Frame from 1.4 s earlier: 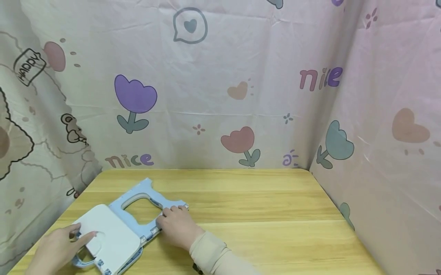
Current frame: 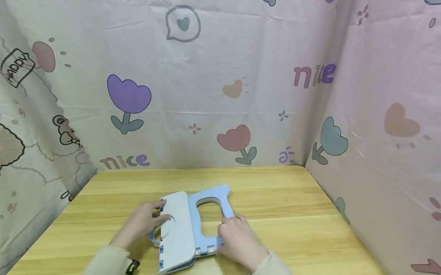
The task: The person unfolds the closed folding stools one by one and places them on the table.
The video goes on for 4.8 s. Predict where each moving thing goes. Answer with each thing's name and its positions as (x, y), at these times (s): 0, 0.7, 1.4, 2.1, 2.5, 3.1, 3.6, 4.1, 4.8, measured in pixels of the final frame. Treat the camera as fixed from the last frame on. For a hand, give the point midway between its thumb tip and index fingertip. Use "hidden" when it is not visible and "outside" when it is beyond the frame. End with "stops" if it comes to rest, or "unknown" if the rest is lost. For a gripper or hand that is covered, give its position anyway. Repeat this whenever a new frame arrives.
blue and white folding stool: (188, 229) (189, 228) (191, 223) (193, 211) (197, 205) (202, 200) (206, 198) (207, 198) (209, 197)
left hand: (162, 211) (152, 234) (151, 225) (155, 200) (165, 194) (173, 198) (180, 200) (183, 200) (188, 204)
right hand: (213, 251) (213, 250) (214, 248) (209, 245) (212, 244) (214, 239) (214, 237) (212, 235) (210, 235)

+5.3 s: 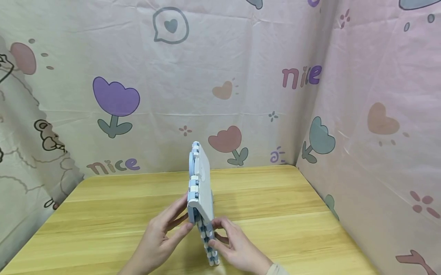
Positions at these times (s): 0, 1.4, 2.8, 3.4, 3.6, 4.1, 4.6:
left hand: (185, 210) (197, 222) (200, 229) (196, 228) (194, 228) (190, 227) (186, 226)
right hand: (202, 237) (201, 238) (203, 238) (211, 235) (213, 235) (218, 232) (221, 228)

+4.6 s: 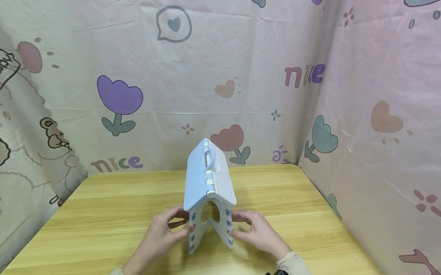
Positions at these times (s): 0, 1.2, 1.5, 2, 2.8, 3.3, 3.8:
left hand: (188, 223) (186, 223) (174, 209) (181, 167) (197, 167) (197, 168) (200, 169)
right hand: (223, 226) (226, 224) (233, 217) (232, 174) (215, 170) stops

